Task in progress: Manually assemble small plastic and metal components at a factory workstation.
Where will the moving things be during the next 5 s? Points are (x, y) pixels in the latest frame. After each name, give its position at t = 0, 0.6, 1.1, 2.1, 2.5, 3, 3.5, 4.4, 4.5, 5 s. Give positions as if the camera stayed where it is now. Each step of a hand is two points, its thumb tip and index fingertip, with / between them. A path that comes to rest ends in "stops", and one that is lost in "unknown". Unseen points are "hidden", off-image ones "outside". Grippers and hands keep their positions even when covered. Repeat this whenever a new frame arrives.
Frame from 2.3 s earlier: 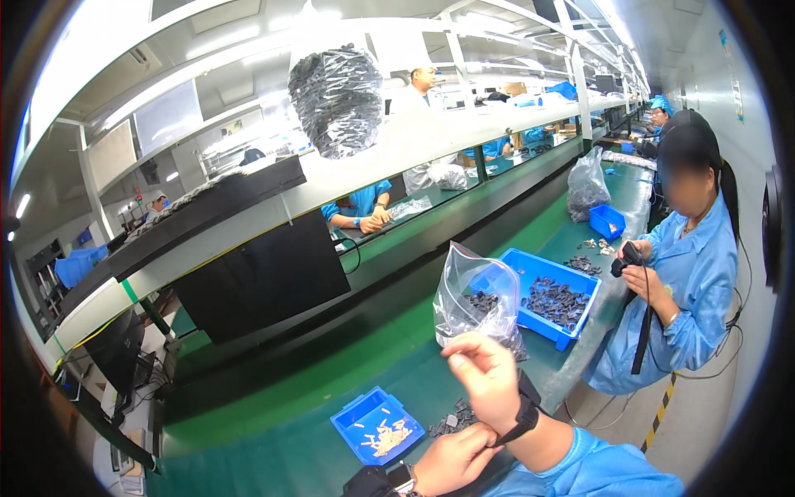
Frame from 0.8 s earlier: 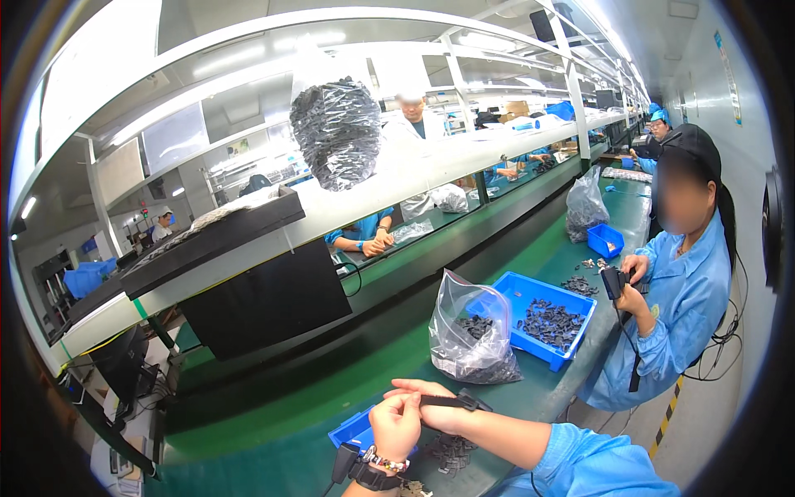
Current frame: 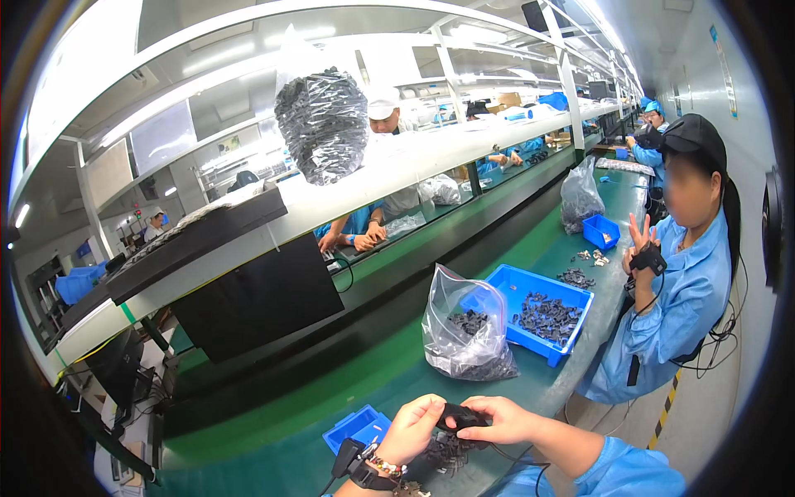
black wrist camera with strap and cable: (462, 419) (489, 397) (500, 391) stops
black wrist camera with strap and cable: (352, 460) (346, 446) (347, 437) (349, 426) (354, 427) (355, 419) (358, 422) (369, 431) (370, 427) (374, 423)
left hand: (441, 403)/(451, 414) (445, 402)/(443, 392) (434, 380)/(439, 378) (404, 363)/(406, 360) (439, 367)/(441, 361) (425, 399)/(421, 392) (447, 360)/(450, 363) (450, 368)/(465, 360) (459, 373)/(472, 368) (468, 420)/(466, 414)
right hand: (459, 435)/(454, 419) (491, 408)/(495, 393) (501, 405)/(512, 373) (396, 464)/(406, 456) (421, 454)/(427, 432) (425, 438)/(412, 404) (421, 460)/(429, 442) (439, 441)/(446, 442) (443, 443)/(451, 444) (452, 430)/(427, 396)

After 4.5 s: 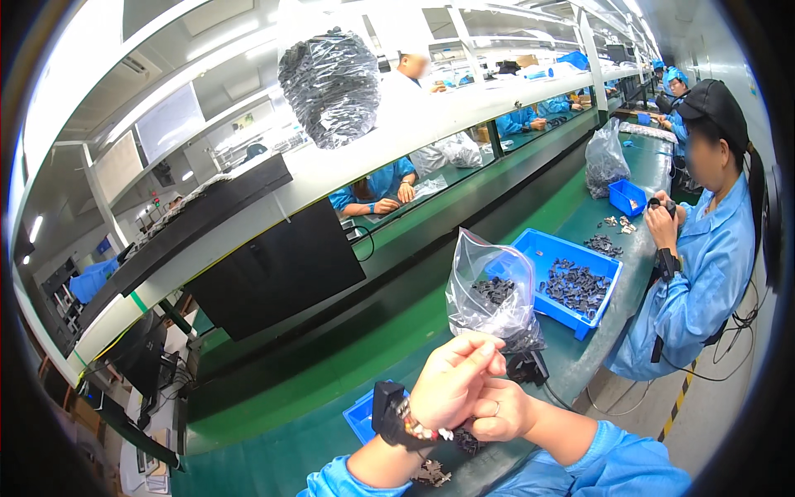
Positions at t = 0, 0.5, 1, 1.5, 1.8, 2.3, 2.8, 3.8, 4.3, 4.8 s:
black wrist camera with strap and cable: (390, 408) (395, 401) (406, 377) (417, 405) (513, 355) (461, 366) (454, 354) (517, 346) (523, 435) hidden
left hand: (485, 349)/(499, 343) (493, 396)/(491, 388) (479, 360)/(481, 351) (502, 414)/(503, 370) (487, 459)/(515, 414) (436, 461)/(444, 435) outside (240, 472)/(239, 464) unknown
right hand: (466, 422)/(474, 424) (476, 413)/(451, 374) (469, 413)/(469, 397) (479, 429)/(490, 426) (548, 356)/(565, 352) (495, 365)/(512, 349) (472, 325)/(477, 302) (557, 311)/(555, 287) (521, 437)/(525, 413) outside/(471, 484)

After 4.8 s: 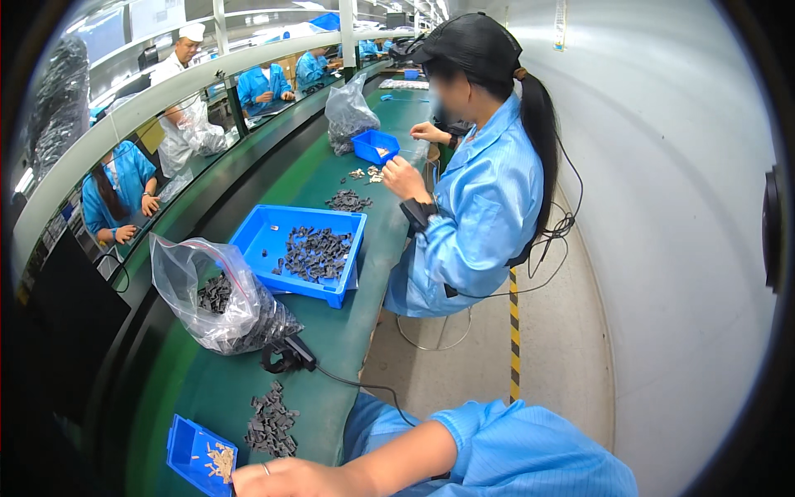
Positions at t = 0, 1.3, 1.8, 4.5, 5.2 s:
black wrist camera with strap and cable: hidden (308, 447) hidden outside outside
left hand: outside (313, 458)/(304, 433) unknown
right hand: outside (334, 468)/(305, 433) (334, 392)/(338, 363) (726, 286)/(744, 274) (465, 447)/(465, 448)

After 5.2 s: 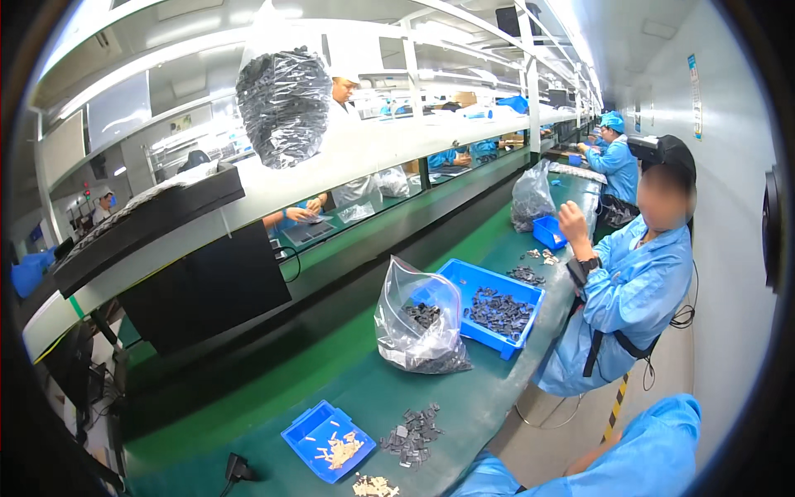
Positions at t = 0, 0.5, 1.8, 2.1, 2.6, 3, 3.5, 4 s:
black wrist camera with strap and cable: hidden hidden outside (213, 437) (259, 470) outside hidden hidden
black wrist camera with strap and cable: (238, 470) (238, 470) (279, 456) (258, 476) (266, 470) (272, 465) stops
right hand: outside outside (260, 482)/(254, 475) (250, 493)/(243, 465) outside/(289, 483) outside outside outside

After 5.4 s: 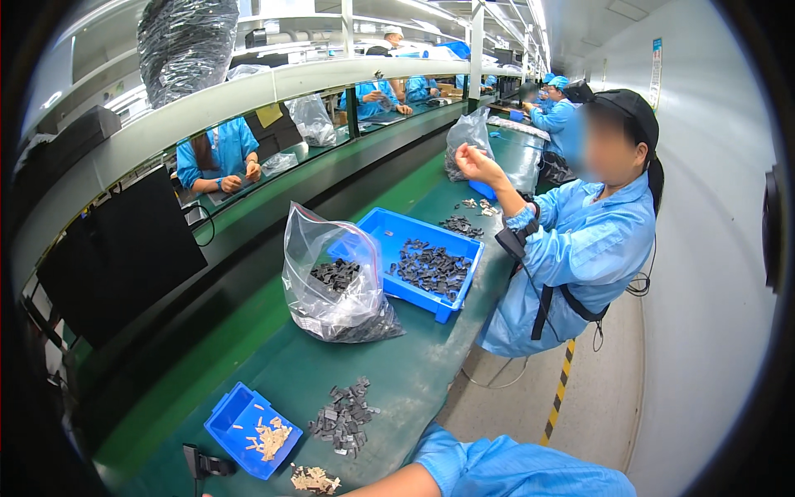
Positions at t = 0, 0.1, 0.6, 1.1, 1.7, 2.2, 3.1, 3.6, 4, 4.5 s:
black wrist camera with strap and cable: hidden hidden outside outside (155, 495) outside outside outside outside outside
left hand: outside outside outside/(192, 474) (138, 472)/(122, 440) (202, 437)/(104, 403) (147, 421)/(123, 401) (355, 495)/(355, 481) (293, 440)/(284, 430) outside/(379, 465) (381, 469)/(382, 448)

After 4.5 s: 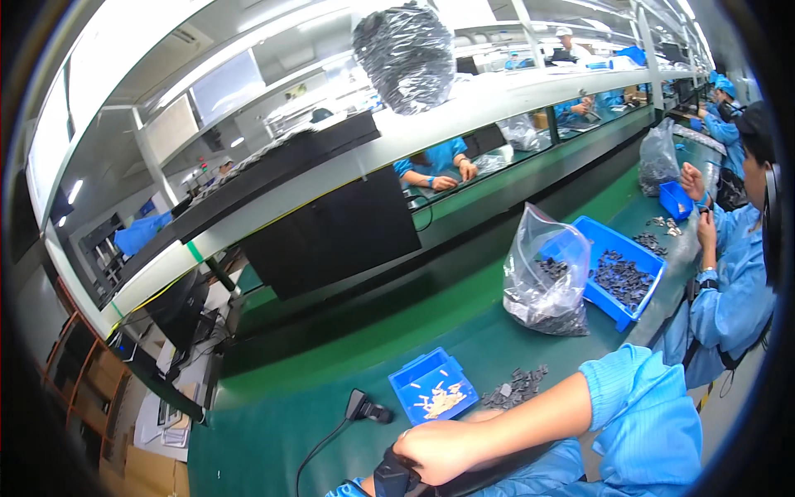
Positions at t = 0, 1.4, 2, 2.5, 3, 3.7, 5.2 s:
black wrist camera with strap and cable: (395, 476) (417, 437) hidden hidden hidden (369, 421) (339, 407)
left hand: (525, 444)/(534, 427) (554, 472)/(556, 466) outside (551, 432)/(553, 428) (558, 464)/(557, 456) (416, 322)/(422, 327) (339, 305)/(341, 311)
right hand: (420, 472)/(414, 465) (454, 471)/(443, 469) (454, 487)/(446, 484) (463, 464)/(449, 459) (474, 471)/(472, 471) (441, 432)/(434, 421) (411, 430)/(408, 421)

